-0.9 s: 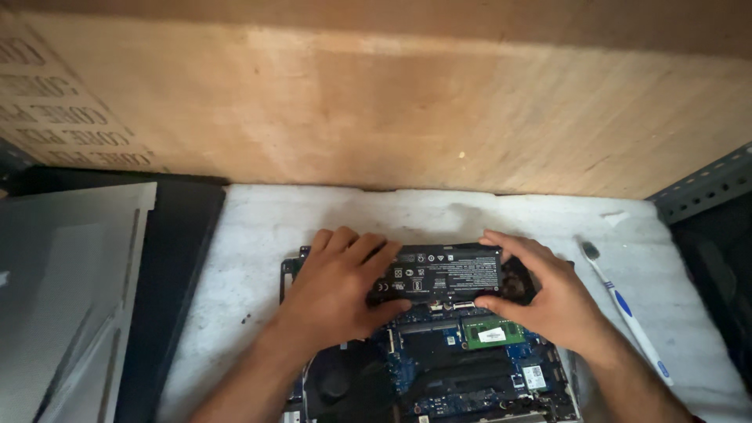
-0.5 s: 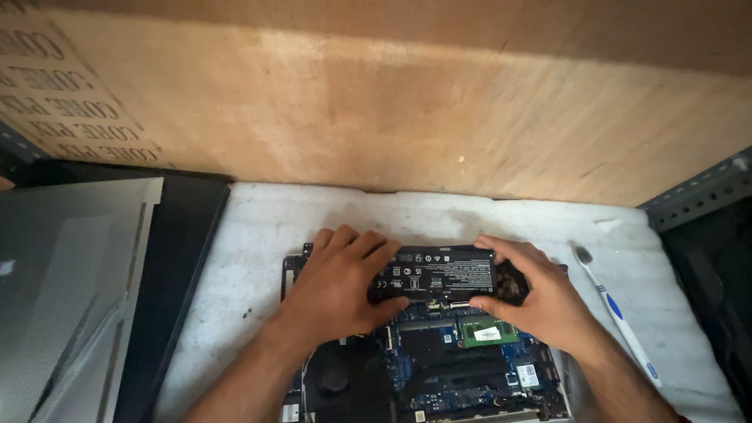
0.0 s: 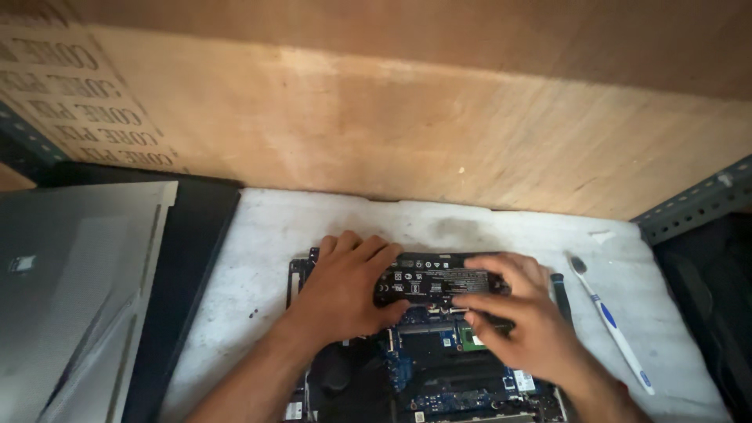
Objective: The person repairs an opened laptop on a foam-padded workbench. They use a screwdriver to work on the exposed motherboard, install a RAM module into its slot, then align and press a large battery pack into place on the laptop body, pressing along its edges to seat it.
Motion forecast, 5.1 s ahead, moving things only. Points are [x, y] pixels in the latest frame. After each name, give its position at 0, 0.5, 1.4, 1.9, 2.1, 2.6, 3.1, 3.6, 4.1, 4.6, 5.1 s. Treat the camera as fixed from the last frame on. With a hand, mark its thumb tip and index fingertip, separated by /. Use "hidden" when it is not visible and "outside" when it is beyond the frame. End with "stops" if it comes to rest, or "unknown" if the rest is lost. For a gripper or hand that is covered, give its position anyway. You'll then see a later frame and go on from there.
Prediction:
left hand: [401, 308]/[397, 250] [400, 310]/[395, 251] [398, 309]/[392, 253] [410, 317]/[414, 284] [423, 334]/[428, 314] [428, 330]/[427, 302] [428, 329]/[431, 300] [428, 331]/[431, 298] [425, 334]/[429, 302] [422, 329]/[429, 304] [422, 328]/[429, 301]
right hand: [470, 318]/[459, 300] [453, 331]/[441, 314] [440, 323]/[443, 316] [449, 326]/[443, 311] [449, 327]/[443, 311] [450, 327]/[441, 312] [451, 324]/[441, 312] [449, 326]/[441, 310] [451, 324]/[442, 306] [452, 324]/[442, 314] [451, 322]/[443, 315]

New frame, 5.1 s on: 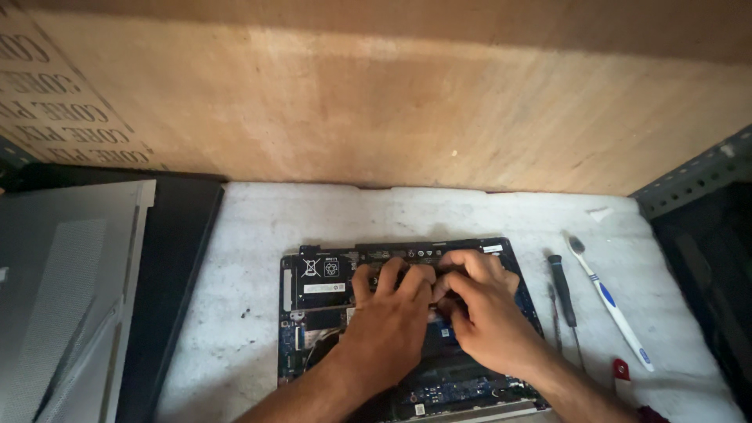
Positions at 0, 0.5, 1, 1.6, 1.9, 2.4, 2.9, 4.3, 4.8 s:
left hand: [421, 315]/[427, 288] [423, 315]/[427, 286] [399, 294]/[389, 239] [396, 300]/[385, 243] [395, 302]/[384, 246] [397, 300]/[381, 247] [396, 301]/[382, 247] [395, 303]/[384, 248] [413, 314]/[411, 280]
right hand: [450, 307]/[442, 300] [453, 308]/[442, 296] [446, 304]/[442, 300] [447, 310]/[442, 301] [439, 307]/[440, 299] [457, 286]/[457, 280] [442, 314]/[434, 303] [446, 303]/[436, 308] [459, 313]/[451, 302]

